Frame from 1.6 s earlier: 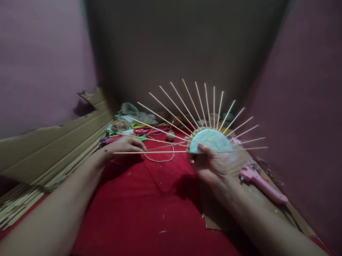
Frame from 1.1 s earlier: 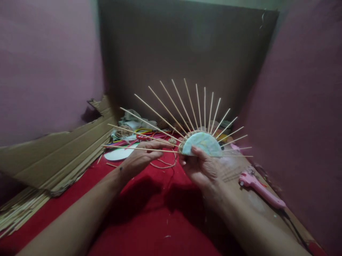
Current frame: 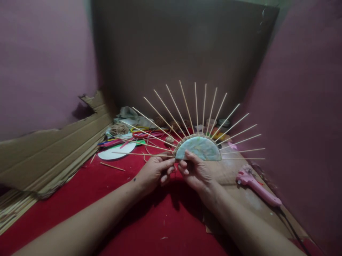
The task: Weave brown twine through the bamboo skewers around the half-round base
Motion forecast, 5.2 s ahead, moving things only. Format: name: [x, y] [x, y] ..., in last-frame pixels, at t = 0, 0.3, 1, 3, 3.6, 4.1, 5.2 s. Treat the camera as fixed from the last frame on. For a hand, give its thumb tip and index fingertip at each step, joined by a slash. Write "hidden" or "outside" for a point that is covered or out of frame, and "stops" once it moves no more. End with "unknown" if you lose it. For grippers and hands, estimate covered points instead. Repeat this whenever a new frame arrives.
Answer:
half-round base with bamboo skewers: [198, 149] [198, 148] [205, 147] [190, 152] [192, 151] [194, 150] [190, 153]
brown twine strand: [171, 156] [171, 155] [171, 156] [158, 152] [168, 152] [166, 162] [157, 153]
left hand: [177, 160]/[181, 160] [177, 156]/[179, 164] [173, 159]/[168, 165] [152, 144]/[149, 145] [170, 166]/[175, 151] [158, 161]/[156, 163] [149, 150]/[147, 149]
right hand: [184, 152]/[187, 158] [185, 152]/[185, 157] [183, 152]/[186, 151] [184, 168]/[180, 161] [185, 164]/[184, 159] [185, 162]/[186, 158] [184, 167]/[183, 160]

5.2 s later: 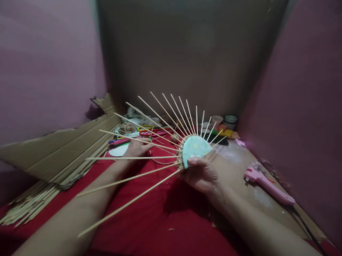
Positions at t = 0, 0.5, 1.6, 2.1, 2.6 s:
half-round base with bamboo skewers: [194, 149] [195, 149] [184, 148] [184, 150] hidden
brown twine strand: [163, 150] [176, 150] [166, 151] [167, 153] hidden
grey-green lidded jar: [231, 122] [231, 122] [231, 122] [232, 117] [234, 108]
left hand: [155, 147]/[153, 146] [171, 156]/[177, 144] [166, 153]/[165, 154] [165, 155]/[166, 156] unknown

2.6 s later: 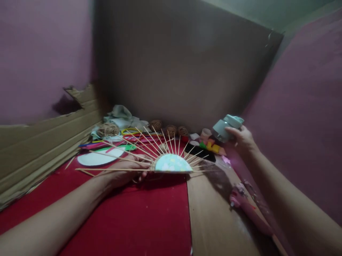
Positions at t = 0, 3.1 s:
right hand: [225, 127]/[229, 122] outside/[226, 245]

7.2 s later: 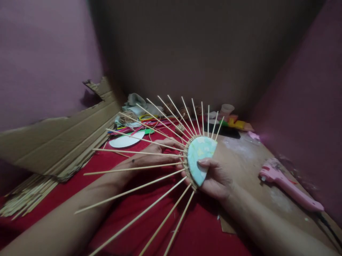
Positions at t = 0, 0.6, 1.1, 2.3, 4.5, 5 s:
half-round base with bamboo skewers: [200, 158] [202, 156] [204, 155] [208, 152] [200, 156] [205, 160]
brown twine strand: [181, 149] [181, 151] [173, 149] [160, 146] hidden hidden
left hand: [179, 160]/[185, 154] [179, 152]/[176, 154] [166, 144]/[163, 146] [134, 137]/[129, 139] unknown
right hand: [199, 164]/[184, 152] [196, 158]/[192, 156] [197, 160]/[193, 155] [196, 156]/[194, 148] [193, 165]/[185, 158] [208, 152]/[200, 151]

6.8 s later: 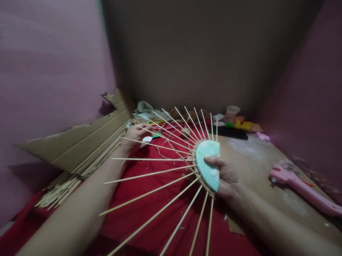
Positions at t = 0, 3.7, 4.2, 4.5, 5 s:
half-round base with bamboo skewers: [207, 162] [182, 151] [171, 157] [171, 154] [168, 153]
brown twine strand: [172, 146] [205, 145] [198, 139] [201, 136] [202, 136]
left hand: [154, 129]/[152, 131] [167, 132]/[173, 129] [160, 134]/[171, 131] [159, 134]/[169, 129] [159, 133]/[165, 129]
right hand: [204, 161]/[200, 156] [199, 156]/[200, 154] [203, 149]/[203, 154] [211, 144]/[211, 147] [223, 138]/[224, 141]

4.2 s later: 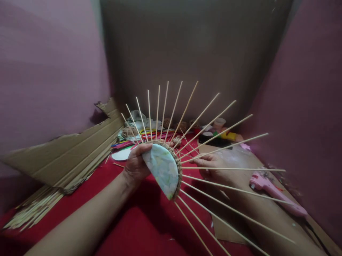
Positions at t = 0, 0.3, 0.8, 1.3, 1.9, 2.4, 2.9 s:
brown twine strand: [188, 151] [191, 148] [192, 147] [195, 143] [198, 145] [199, 144] [200, 139]
right hand: [192, 160]/[192, 165] [199, 155]/[200, 158] [210, 150]/[211, 152] [228, 140]/[231, 145] [232, 141]/[233, 141] [233, 138]/[237, 136] [234, 136]/[237, 131]

